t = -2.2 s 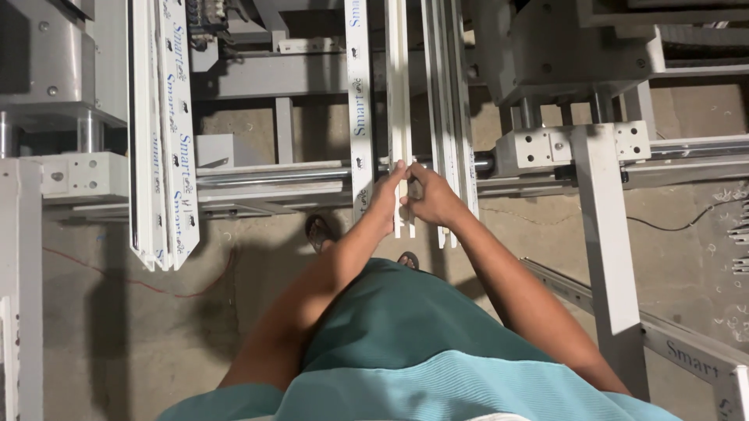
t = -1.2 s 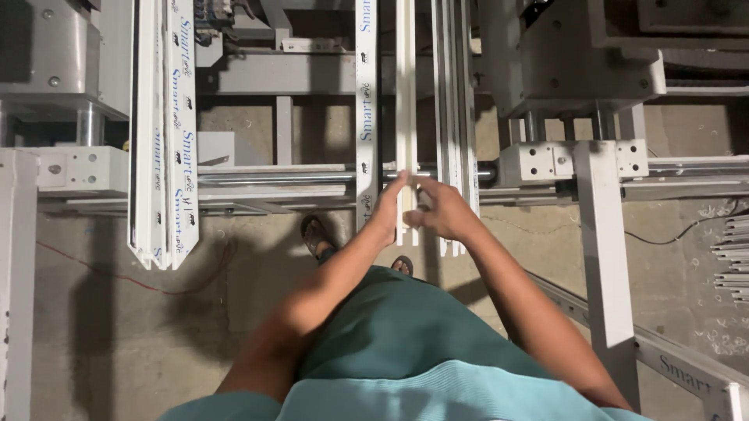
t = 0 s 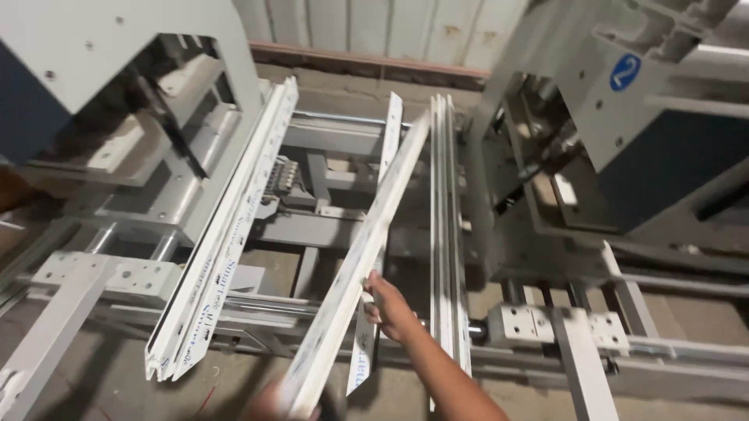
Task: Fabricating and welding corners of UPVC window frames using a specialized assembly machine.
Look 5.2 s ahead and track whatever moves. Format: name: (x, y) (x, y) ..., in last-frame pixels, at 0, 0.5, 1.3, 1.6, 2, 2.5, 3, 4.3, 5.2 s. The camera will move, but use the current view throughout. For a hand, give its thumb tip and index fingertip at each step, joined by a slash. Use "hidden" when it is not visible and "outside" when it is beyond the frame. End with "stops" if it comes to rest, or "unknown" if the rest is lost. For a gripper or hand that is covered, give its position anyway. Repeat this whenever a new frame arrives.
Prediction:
white UPVC profile with printed film: (365, 251) (346, 237) (234, 393) (245, 399) outside outside outside (252, 418) (253, 419)
small beige and black insert block: hidden hidden (324, 369) (274, 411) (247, 414) (249, 420) hidden hidden hidden
right hand: (373, 272)/(362, 282) (301, 352)/(301, 343) (314, 386)/(311, 341) outside/(298, 412) outside outside outside outside/(272, 349) (279, 418)/(260, 381)

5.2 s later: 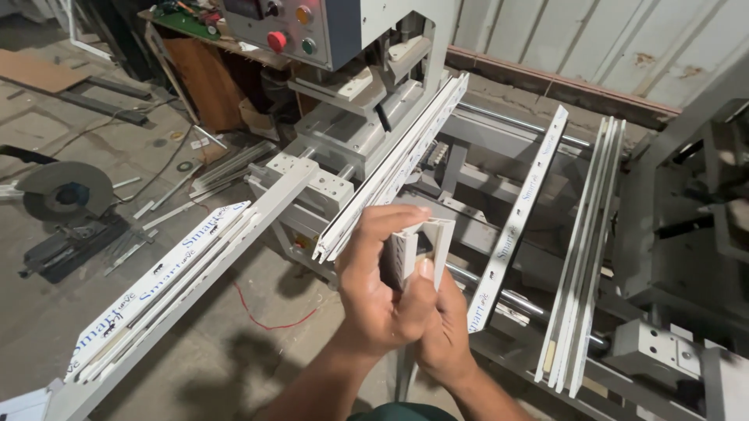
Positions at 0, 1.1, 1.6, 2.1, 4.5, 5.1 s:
white UPVC profile with printed film: (419, 269) (272, 364) (515, 362) (389, 236) (534, 98) (534, 98)
right hand: (419, 292)/(403, 268) (359, 416)/(347, 366) (358, 408)/(340, 352) (440, 309)/(439, 260) (461, 419)/outside outside

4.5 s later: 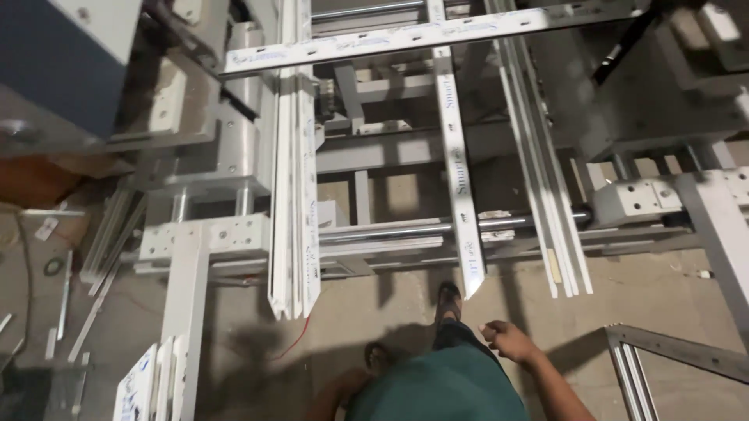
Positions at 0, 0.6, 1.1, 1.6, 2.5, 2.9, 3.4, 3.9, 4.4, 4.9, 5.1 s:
small black locking lever: hidden hidden hidden hidden (553, 231) (543, 235) (536, 247) (539, 243) (537, 246) (547, 235) (554, 236)
right hand: (479, 330)/(484, 337) outside outside outside (582, 221)/(558, 228) (567, 235)/(541, 238) (564, 248)/(538, 253) (573, 239)/(549, 237) (551, 244)/(558, 248) (544, 238)/(549, 236) (528, 285)/(538, 278)

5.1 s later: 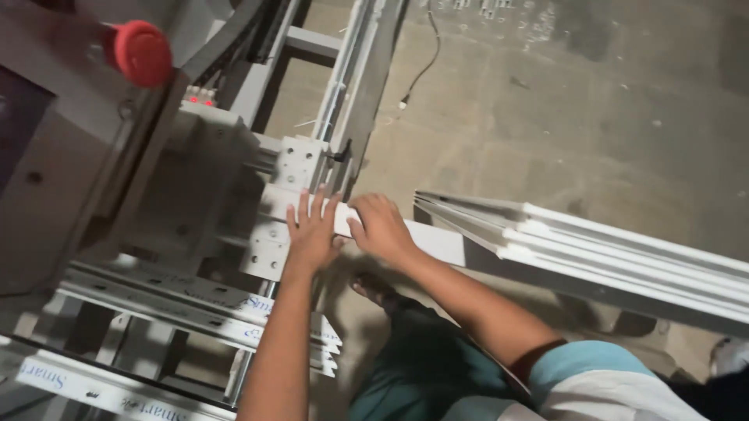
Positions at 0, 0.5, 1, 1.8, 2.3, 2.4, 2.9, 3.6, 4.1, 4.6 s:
bundle of welded white window frames: (597, 251) (597, 251) (597, 251) (530, 134) (576, 81) (576, 91) (597, 63) outside outside outside
left hand: (346, 244)/(337, 196) (393, 268)/(382, 214) (438, 351)/(433, 320) (535, 95)/(524, 87) (563, 10)/(542, 2) (568, 10)/(546, 4) outside/(582, 1) outside outside outside
right hand: (358, 218)/(358, 205) (417, 263)/(422, 232) (477, 327)/(486, 300) outside outside outside outside/(718, 59) outside outside outside

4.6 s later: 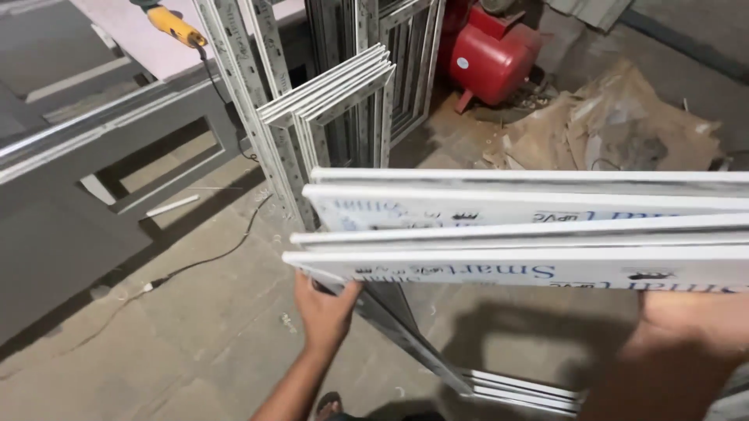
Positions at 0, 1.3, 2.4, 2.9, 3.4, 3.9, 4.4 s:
bundle of welded white window frames: (515, 275) (406, 61) (376, 59) (373, 64) (328, 36) (319, 53) (345, 52)
left hand: (355, 276)/(324, 253) (333, 136)/(274, 121) (308, 128)/(257, 111) (249, 129)/(260, 132) (228, 113)/(179, 108) (220, 134)/(163, 139) (256, 133)/(226, 124)
right hand: outside/(719, 184) outside outside/(410, 8) (435, 3)/(404, 13) outside/(339, 3) (381, 1)/(342, 19) (410, 1)/(371, 12)

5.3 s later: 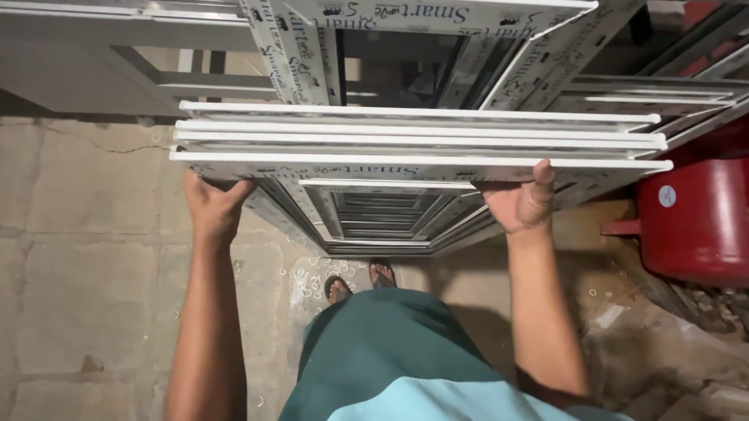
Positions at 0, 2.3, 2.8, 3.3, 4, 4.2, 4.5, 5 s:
right hand: (547, 164)/(500, 119) (175, 267)/(183, 253) outside outside unknown

